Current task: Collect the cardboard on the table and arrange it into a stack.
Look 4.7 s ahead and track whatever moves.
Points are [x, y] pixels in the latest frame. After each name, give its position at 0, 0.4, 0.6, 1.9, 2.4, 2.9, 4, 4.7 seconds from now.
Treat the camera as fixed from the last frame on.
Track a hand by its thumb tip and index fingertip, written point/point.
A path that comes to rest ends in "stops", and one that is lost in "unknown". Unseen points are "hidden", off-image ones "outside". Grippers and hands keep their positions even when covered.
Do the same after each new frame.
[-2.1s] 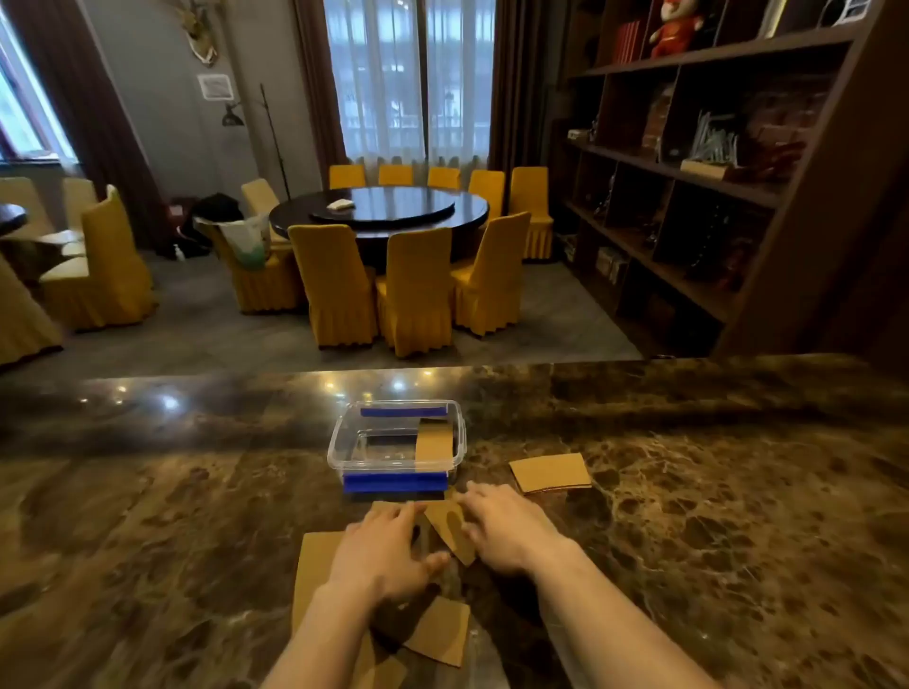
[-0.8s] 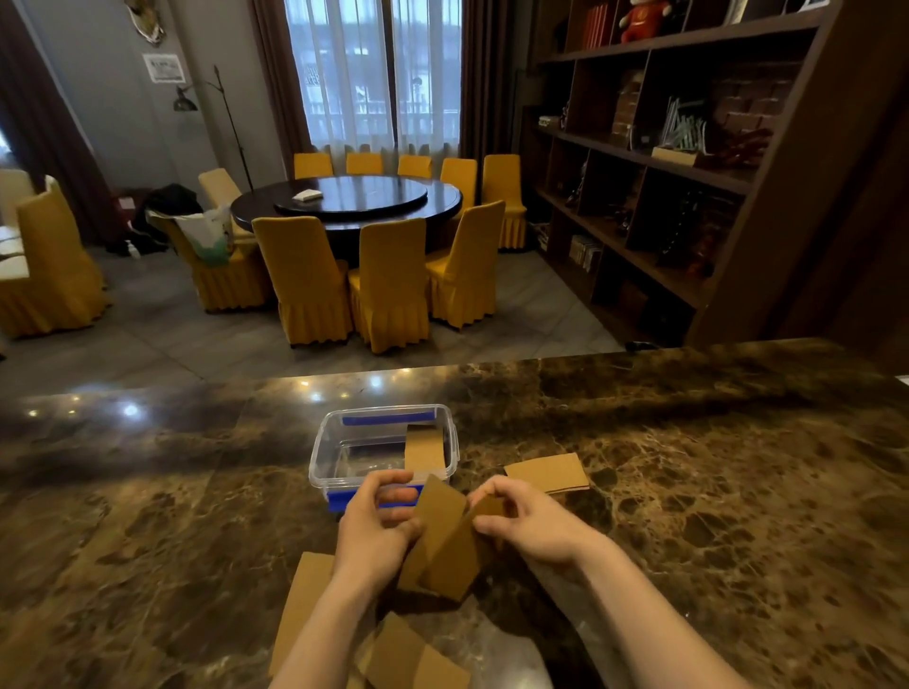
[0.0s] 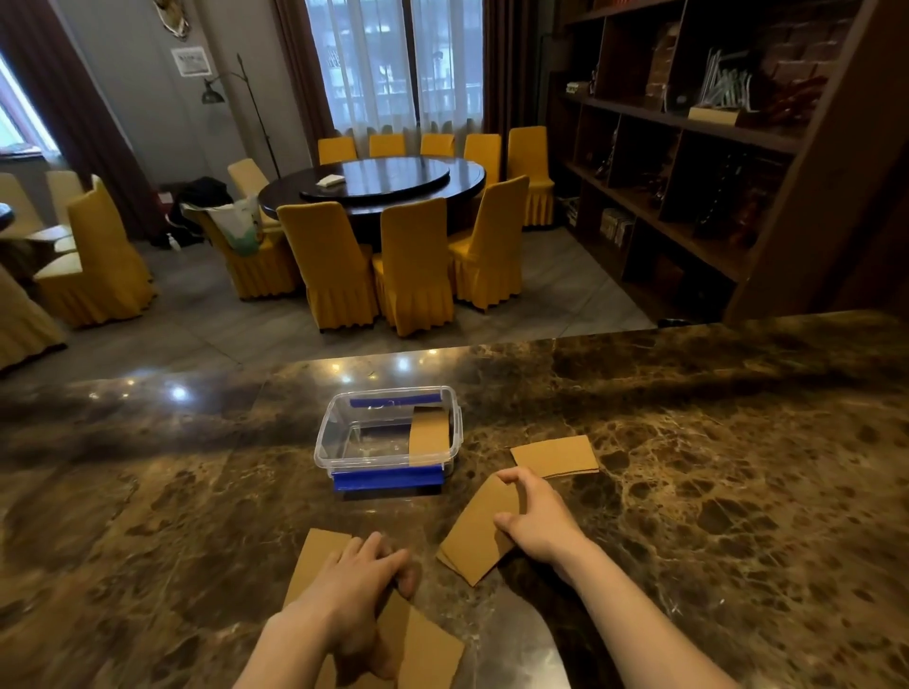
brown cardboard pieces: [480, 530] [503, 514] [513, 518] [449, 518] [434, 522] [422, 522] [561, 450] [576, 452]
brown cardboard piece: [419, 646] [437, 544] [437, 512] hidden hidden hidden hidden hidden
brown cardboard piece: [313, 568] [313, 568] [313, 568] [427, 531] hidden hidden hidden hidden
brown cardboard piece: [382, 654] [382, 654] [382, 654] [382, 654] [401, 629] hidden hidden hidden
small pile of brown cardboard: [555, 456] [555, 456] [555, 456] [555, 456] [555, 456] [555, 456] [558, 477] hidden
left hand: [396, 659]/[411, 594] [412, 514]/[418, 473] [425, 483]/[433, 449] [415, 532]/[410, 497] [390, 606]/[389, 566] [402, 496]/[415, 476] [550, 460]/[524, 419] [572, 481]/[557, 445]
right hand: [496, 512]/[493, 476] [515, 497]/[508, 465] [515, 501]/[518, 472] [455, 508]/[452, 455] [436, 512]/[428, 466] [438, 508]/[434, 477] [569, 437]/[599, 413] [577, 454]/[579, 403]

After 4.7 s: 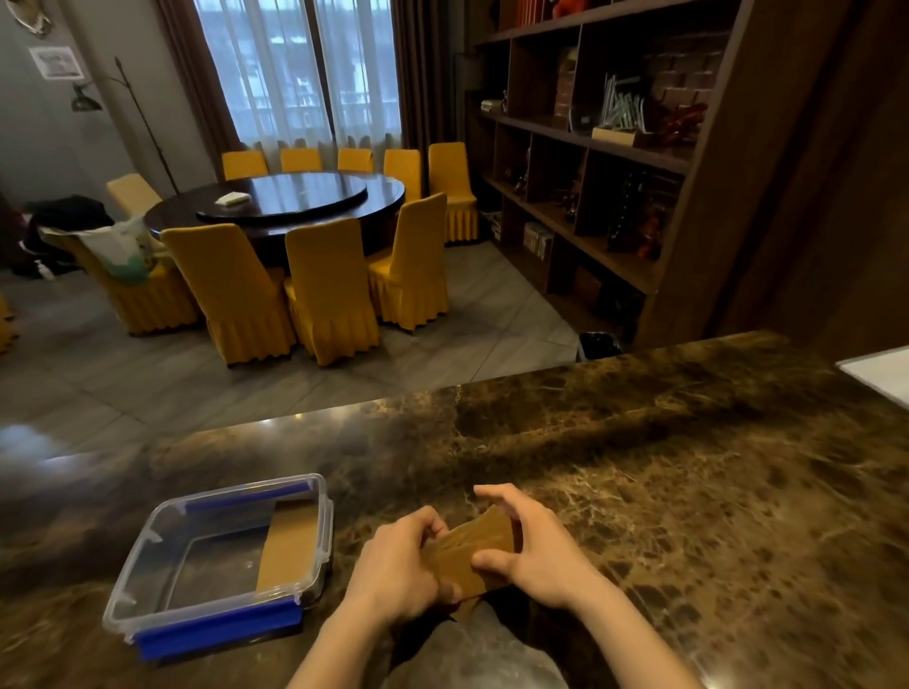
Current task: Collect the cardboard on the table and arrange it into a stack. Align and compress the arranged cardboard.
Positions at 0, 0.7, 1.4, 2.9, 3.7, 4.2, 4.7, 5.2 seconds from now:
brown cardboard pieces: [469, 554] outside outside outside outside outside [269, 688] outside
left hand: [464, 597]/[446, 547] outside [208, 664]/[204, 647] outside/[278, 683] outside/[258, 680] [218, 645]/[233, 682] [226, 651]/[246, 680] [207, 671]/outside
right hand: [470, 557]/[472, 485] outside/[252, 648] [312, 634]/[284, 677] [311, 633]/[287, 680] [275, 639]/[238, 663] [282, 641]/[312, 603] [274, 644]/[292, 619] [275, 640]/[249, 665]

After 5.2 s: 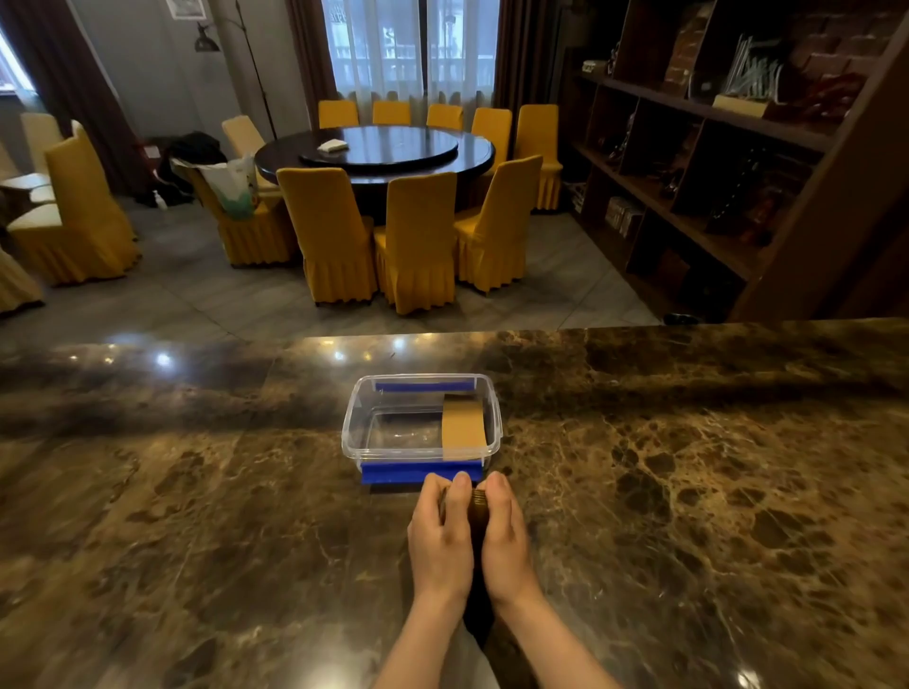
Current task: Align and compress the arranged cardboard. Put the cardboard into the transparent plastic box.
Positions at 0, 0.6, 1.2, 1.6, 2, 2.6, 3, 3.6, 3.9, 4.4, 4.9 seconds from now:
brown cardboard pieces: [479, 511] [477, 515] [464, 526] [469, 517] [433, 417] [423, 416] [423, 453] [422, 463] stops
left hand: [461, 479]/[468, 507] [457, 483]/[470, 508] [474, 548]/[452, 505] [460, 526]/[458, 495] [426, 419]/[413, 394] [416, 407]/[405, 397] [417, 443]/[402, 441] [413, 461]/[383, 442] [403, 470]/[373, 435] [404, 452]/[405, 450] [411, 449]/[400, 421]
right hand: [488, 477]/[460, 495] [489, 478]/[460, 491] [497, 480]/[462, 493] [494, 465]/[471, 483] [442, 398]/[453, 377] [433, 399]/[446, 384] [433, 434]/[444, 423] [424, 446]/[444, 432] [424, 456]/[442, 433] [439, 468]/[449, 433] [434, 437]/[438, 415]

